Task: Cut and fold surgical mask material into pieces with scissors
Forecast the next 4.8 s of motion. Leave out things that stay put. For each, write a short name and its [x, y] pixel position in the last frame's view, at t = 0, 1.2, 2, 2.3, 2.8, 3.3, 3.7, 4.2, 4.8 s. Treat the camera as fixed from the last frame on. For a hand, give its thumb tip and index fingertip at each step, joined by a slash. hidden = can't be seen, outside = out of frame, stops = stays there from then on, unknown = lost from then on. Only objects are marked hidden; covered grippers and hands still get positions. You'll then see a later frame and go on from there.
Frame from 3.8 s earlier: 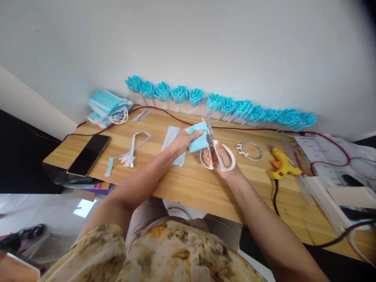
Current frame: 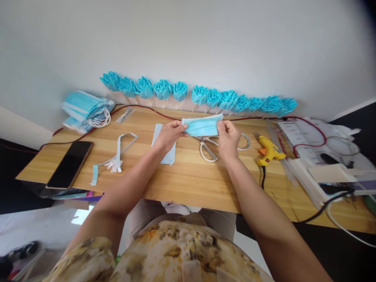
blue mask piece: [202, 126] [200, 131] [197, 126] [196, 125] [200, 128] [199, 127] [192, 142] [189, 149] [189, 149]
blue mask piece: hidden hidden hidden hidden hidden hidden [174, 121] [193, 131] [197, 129]
left hand: [191, 123]/[184, 128] [189, 119]/[186, 128] [187, 119]/[183, 126] [188, 119]/[184, 123] [191, 121]/[186, 127] [188, 117]/[183, 129] [165, 104]/[168, 118] [181, 112]/[187, 126] [178, 115]/[177, 126]
right hand: [219, 120]/[217, 129] [217, 121]/[217, 134] [214, 122]/[214, 127] [213, 122]/[214, 127] [215, 121]/[215, 128] [218, 121]/[217, 132] [203, 131]/[203, 130] [208, 124]/[197, 138] [216, 124]/[214, 134]

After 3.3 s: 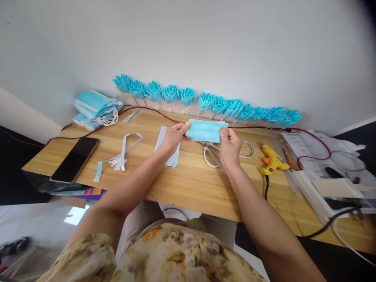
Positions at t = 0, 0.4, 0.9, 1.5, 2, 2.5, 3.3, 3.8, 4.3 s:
blue mask piece: [206, 131] [197, 145] [195, 152] stops
blue mask piece: hidden [180, 124] [198, 135] [202, 134] [199, 134] [195, 150] [196, 138] [200, 136] [177, 135]
left hand: [194, 122]/[188, 133] [173, 108]/[174, 121] [188, 116]/[192, 130] [184, 119]/[183, 130] [184, 117]/[183, 127] [203, 143]/[202, 139] [199, 130]/[197, 130] [192, 120]/[197, 120] [176, 125]/[179, 119]
right hand: [223, 128]/[221, 138] [207, 137]/[207, 136] [214, 130]/[201, 142] [221, 130]/[219, 140] [217, 129]/[216, 138] [206, 136]/[205, 139] [213, 129]/[201, 134] [201, 137]/[206, 140] [213, 134]/[213, 137]

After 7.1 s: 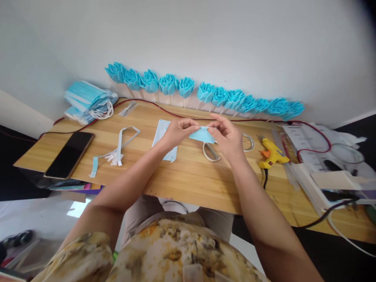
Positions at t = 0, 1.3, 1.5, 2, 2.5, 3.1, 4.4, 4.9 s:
left hand: [202, 127]/[199, 130] [203, 129]/[200, 132] [204, 131]/[200, 132] [203, 133]/[199, 134] [205, 135]/[200, 133] [199, 126]/[194, 126] [202, 133]/[200, 134] [203, 134]/[200, 135]
right hand: [208, 128]/[208, 116] [207, 128]/[206, 129] [209, 128]/[207, 129] [210, 127]/[207, 129] [207, 129]/[205, 133] [205, 132]/[208, 116] [215, 124]/[214, 127] [216, 123]/[215, 126]

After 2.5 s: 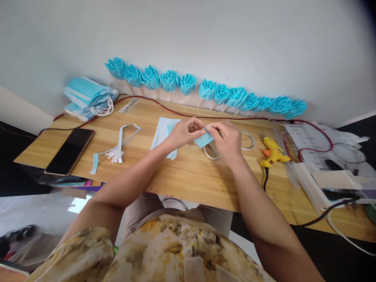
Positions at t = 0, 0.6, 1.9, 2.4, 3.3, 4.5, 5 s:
blue mask piece: [204, 138] [202, 126] [209, 132] [210, 131] [204, 134] [200, 124] [201, 132]
left hand: [206, 132]/[201, 131] [200, 123]/[195, 123] [203, 131]/[201, 132] [204, 131]/[201, 133] [203, 131]/[201, 133] [199, 121]/[196, 121] [201, 129]/[199, 130]
right hand: [208, 127]/[206, 131] [206, 129]/[210, 113] [216, 121]/[215, 124] [218, 121]/[216, 123] [202, 131]/[203, 123] [204, 130]/[204, 116] [206, 129]/[205, 117]

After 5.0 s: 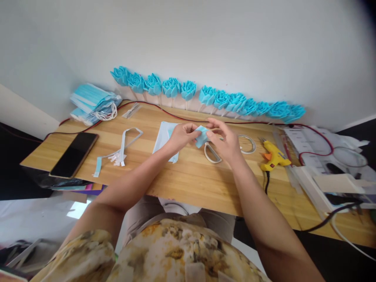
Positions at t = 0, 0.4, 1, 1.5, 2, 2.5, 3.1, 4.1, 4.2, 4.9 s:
blue mask piece: [201, 136] [210, 133] [208, 134] [204, 134] [200, 130] [206, 142] [206, 142] [207, 129] [205, 130] [202, 132]
left hand: [202, 133]/[200, 134] [207, 130]/[201, 135] [205, 131]/[203, 133] [204, 130]/[201, 132] [198, 124]/[196, 127] [209, 135]/[203, 137] [212, 139]/[205, 139] [205, 127]/[205, 130] [203, 126]/[203, 130] [203, 125]/[200, 131]
right hand: [206, 132]/[206, 121] [218, 124]/[218, 127] [216, 126]/[215, 129] [203, 135]/[207, 120] [206, 135]/[207, 119] [206, 132]/[204, 133] [209, 131]/[207, 133] [205, 135]/[209, 117] [206, 134]/[210, 117] [210, 129]/[209, 117]

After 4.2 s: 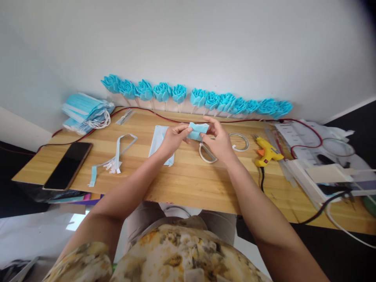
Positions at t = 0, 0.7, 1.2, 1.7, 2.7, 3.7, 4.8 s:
blue mask piece: [198, 131] [194, 133] [189, 143] [195, 136] [197, 134] [199, 140] [191, 133]
left hand: [195, 128]/[195, 131] [195, 127]/[193, 132] [199, 141]/[196, 145] [194, 130]/[190, 138] [193, 131]/[194, 133] [197, 138]/[198, 137] [186, 129]/[186, 130]
right hand: [200, 135]/[201, 118] [202, 130]/[200, 119] [197, 136]/[194, 134] [206, 127]/[196, 124] [198, 135]/[199, 134] [201, 131]/[201, 135] [195, 139]/[192, 127]

